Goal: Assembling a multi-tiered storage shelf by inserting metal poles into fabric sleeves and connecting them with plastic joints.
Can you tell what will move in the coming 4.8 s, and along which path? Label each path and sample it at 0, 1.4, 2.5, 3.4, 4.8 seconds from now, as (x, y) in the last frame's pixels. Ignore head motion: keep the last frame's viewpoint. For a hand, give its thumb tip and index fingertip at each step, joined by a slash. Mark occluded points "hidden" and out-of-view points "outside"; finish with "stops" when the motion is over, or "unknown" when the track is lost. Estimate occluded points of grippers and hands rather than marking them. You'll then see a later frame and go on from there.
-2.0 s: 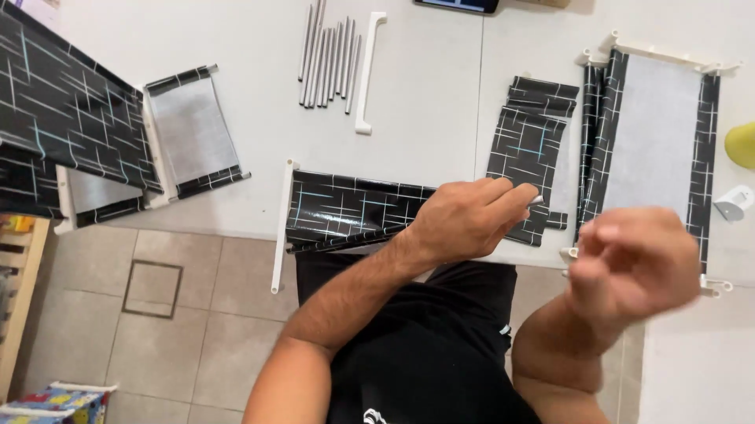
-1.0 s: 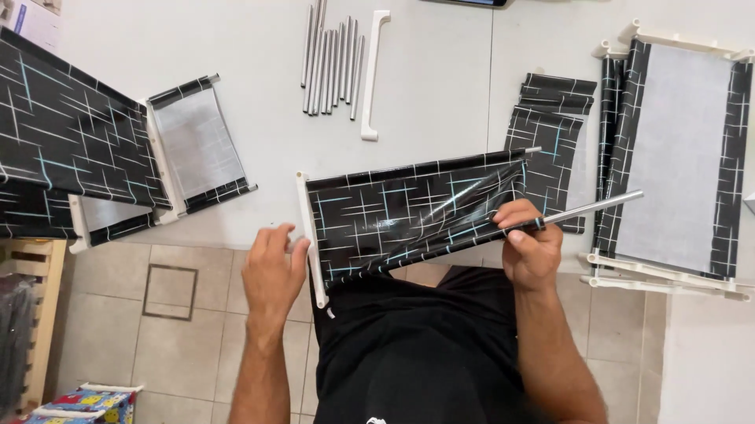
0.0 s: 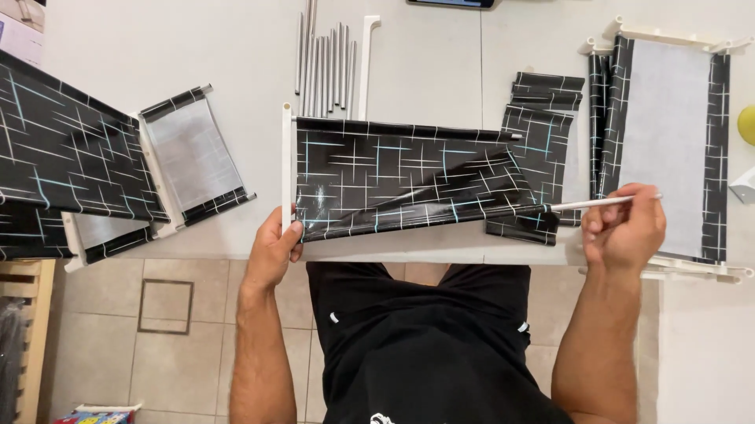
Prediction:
black patterned fabric sheet: (407, 177) (496, 144) (460, 169) (470, 191) (485, 211)
long metal pole: (554, 208) (644, 186) hidden (320, 66) (320, 76)
long metal pole: (408, 128) (373, 116) (352, 129) (352, 129) (367, 161)
white plastic connector bar: (288, 172) (247, 172) (219, 181) (219, 181) (207, 220)
left hand: (298, 221)/(303, 208) (268, 220)/(254, 209) (379, 226)/(378, 216) (318, 114)/(313, 99) (228, 163)/(222, 161)
right hand: (647, 183)/(622, 194) (732, 184)/(725, 193) unknown

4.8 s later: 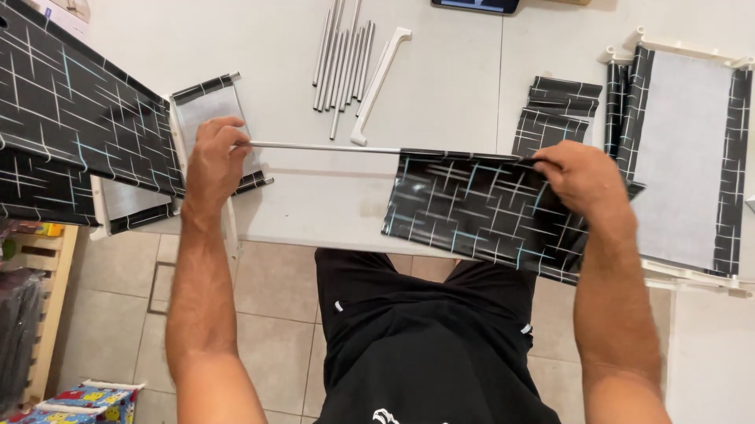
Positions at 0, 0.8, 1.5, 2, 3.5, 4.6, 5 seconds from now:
black patterned fabric sheet: (495, 212) (669, 130) (653, 143) stops
long metal pole: (383, 151) (312, 70) (524, 204) (532, 212) (491, 191) (360, 71) (360, 71)
white plastic connector bar: (226, 198) (303, 228) (377, 217) (383, 214) (330, 236) (325, 146) (349, 83)
left hand: (250, 148)/(245, 146) (276, 164)/(274, 160) (411, 195)/(406, 179) (412, 178)/(413, 160) (344, 185)/(345, 153) (331, 96)/(323, 56) (377, 42)/(371, 4)
right hand: (538, 165)/(534, 158) (721, 169)/(729, 166) (467, 194)/(473, 202) (483, 199)/(507, 221) (479, 192)/(474, 199) (382, 114)/(391, 85) (492, 48)/(520, 25)

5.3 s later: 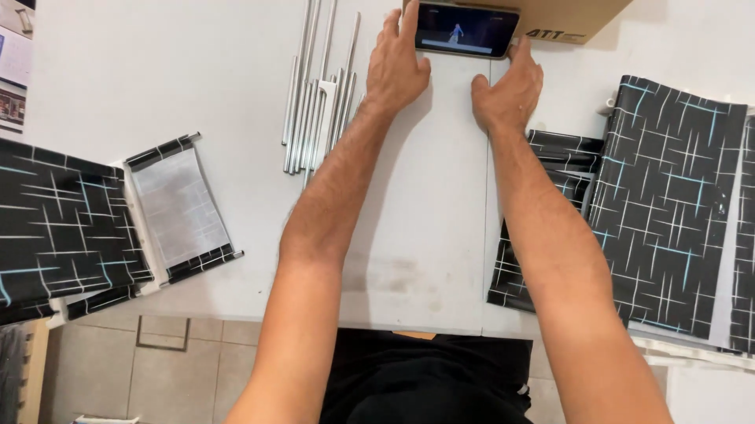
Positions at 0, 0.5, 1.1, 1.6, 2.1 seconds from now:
left hand: (421, 62)/(413, 1) (432, 62)/outside (437, 60)/outside (444, 62)/(446, 3) (440, 57)/outside

